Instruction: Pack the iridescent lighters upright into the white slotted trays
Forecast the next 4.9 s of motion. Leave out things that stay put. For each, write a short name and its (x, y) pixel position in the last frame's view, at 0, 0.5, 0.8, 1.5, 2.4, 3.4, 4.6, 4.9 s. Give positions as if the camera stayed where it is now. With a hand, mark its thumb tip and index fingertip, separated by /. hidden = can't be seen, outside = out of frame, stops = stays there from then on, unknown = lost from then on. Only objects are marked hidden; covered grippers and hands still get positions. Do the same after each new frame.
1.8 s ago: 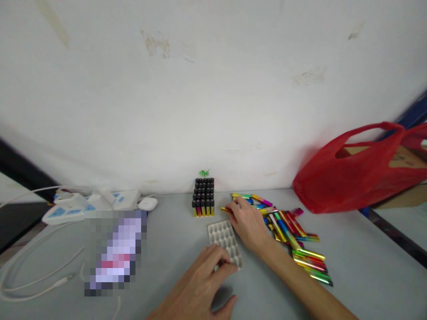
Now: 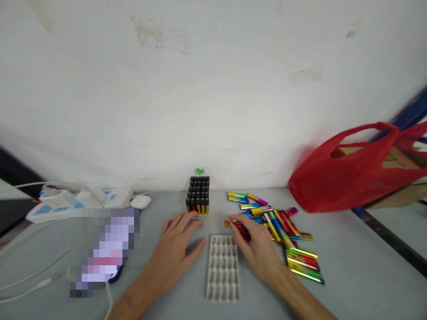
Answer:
white slotted tray: (223, 268) (223, 268) (223, 268) (223, 268) (223, 267) (219, 259) (222, 261) (222, 262)
left hand: (201, 238)/(205, 226) (203, 238)/(207, 226) (204, 237)/(207, 225) (200, 236)/(204, 230) (215, 308)/(227, 239) (214, 291)/(221, 232) (216, 275)/(219, 232) (217, 281)/(220, 233)
right hand: (233, 226)/(227, 220) (234, 226)/(228, 220) (234, 225)/(228, 220) (234, 217)/(236, 226) (235, 216)/(237, 226) (239, 213)/(240, 243) (240, 213)/(236, 247) (238, 215)/(242, 249)

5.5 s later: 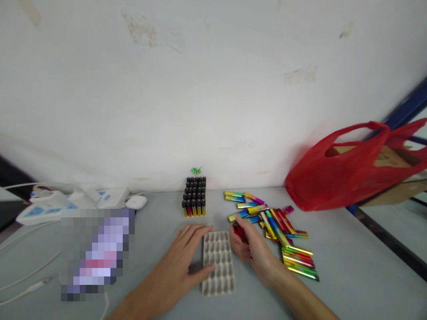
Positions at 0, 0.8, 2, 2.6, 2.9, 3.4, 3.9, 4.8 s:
white slotted tray: (218, 263) (218, 263) (218, 263) (218, 263) (218, 263) (218, 263) (218, 264) (223, 274)
red-gold iridescent lighter: (239, 232) (238, 234) (237, 236) (237, 236) (237, 236) (237, 236) (236, 235) (216, 236)
left hand: (209, 263)/(215, 231) (209, 263)/(216, 232) (209, 262)/(216, 233) (210, 263)/(217, 235) (211, 263)/(218, 236) (210, 264)/(218, 232) (210, 262)/(217, 235) (213, 261)/(210, 250)
right hand: (233, 215)/(239, 243) (234, 218)/(239, 244) (231, 219)/(238, 246) (231, 219)/(239, 246) (231, 219)/(239, 246) (231, 221)/(239, 246) (232, 217)/(237, 247) (215, 239)/(210, 231)

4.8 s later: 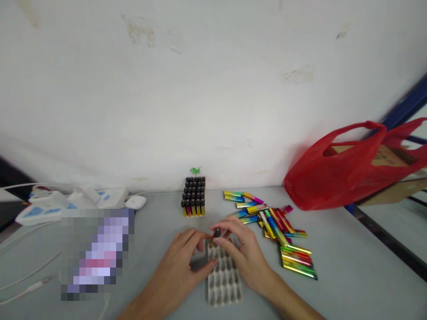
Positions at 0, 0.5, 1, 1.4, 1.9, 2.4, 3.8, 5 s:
white slotted tray: (223, 274) (223, 275) (223, 271) (224, 269) (223, 270) (223, 270) (224, 269) (219, 263)
green-gold iridescent lighter: (234, 193) (234, 193) (234, 193) (228, 193) (233, 199) (236, 202) (232, 207) (232, 228)
left hand: (212, 261)/(210, 249) (212, 259)/(210, 247) (213, 260)/(206, 252) (212, 261)/(208, 251) (214, 261)/(208, 252) (214, 260)/(208, 249) (214, 261)/(208, 251) (210, 253)/(206, 241)
right hand: (214, 239)/(210, 231) (209, 244)/(206, 233) (235, 204)/(230, 200) (232, 196)/(228, 197) (235, 205)/(231, 200) (236, 210)/(231, 205) (238, 204)/(234, 203) (230, 211)/(237, 240)

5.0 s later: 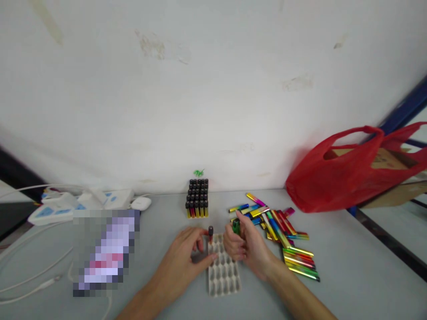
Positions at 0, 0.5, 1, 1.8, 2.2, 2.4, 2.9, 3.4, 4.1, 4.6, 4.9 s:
green-gold iridescent lighter: (236, 228) (234, 231) (234, 231) (237, 229) (236, 229) (236, 230) (235, 228) (227, 227) (217, 231) stops
right hand: (233, 212)/(240, 241) (230, 217)/(236, 243) (230, 215)/(237, 243) (232, 216)/(238, 241) (232, 216)/(236, 241) (233, 217)/(236, 242) (233, 212)/(234, 240) (224, 220)/(220, 219) (215, 234)/(212, 228) (230, 221)/(223, 217) (244, 214)/(233, 202)

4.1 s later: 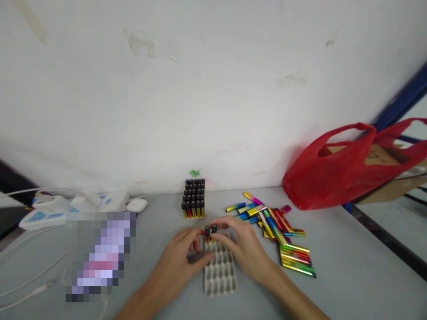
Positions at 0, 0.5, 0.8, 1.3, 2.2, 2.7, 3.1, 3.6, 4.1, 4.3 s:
blue-gold iridescent lighter: (236, 207) (236, 207) (236, 207) (233, 209) (232, 210) (233, 216) (243, 216) (245, 212) (248, 221) (244, 224)
right hand: (211, 234)/(209, 228) (226, 220)/(220, 217) (241, 213)/(230, 201) (241, 215)/(229, 207) (234, 212)/(226, 209) (229, 210)/(229, 206) (236, 204)/(229, 197) (231, 208)/(224, 215) (235, 207)/(242, 236) (232, 212)/(240, 239)

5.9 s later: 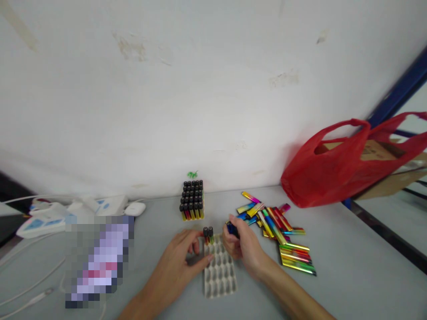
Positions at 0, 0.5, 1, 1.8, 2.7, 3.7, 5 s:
blue-gold iridescent lighter: (232, 229) (233, 228) (231, 225) (216, 230) stops
magenta-gold iridescent lighter: (250, 198) (250, 198) (250, 198) (250, 198) (250, 198) (242, 201) (231, 214)
right hand: (228, 214)/(235, 240) (228, 216)/(235, 240) (230, 210)/(226, 234) (214, 231)/(213, 226) (241, 208)/(244, 201) (246, 211)/(236, 211) (231, 206)/(226, 218)

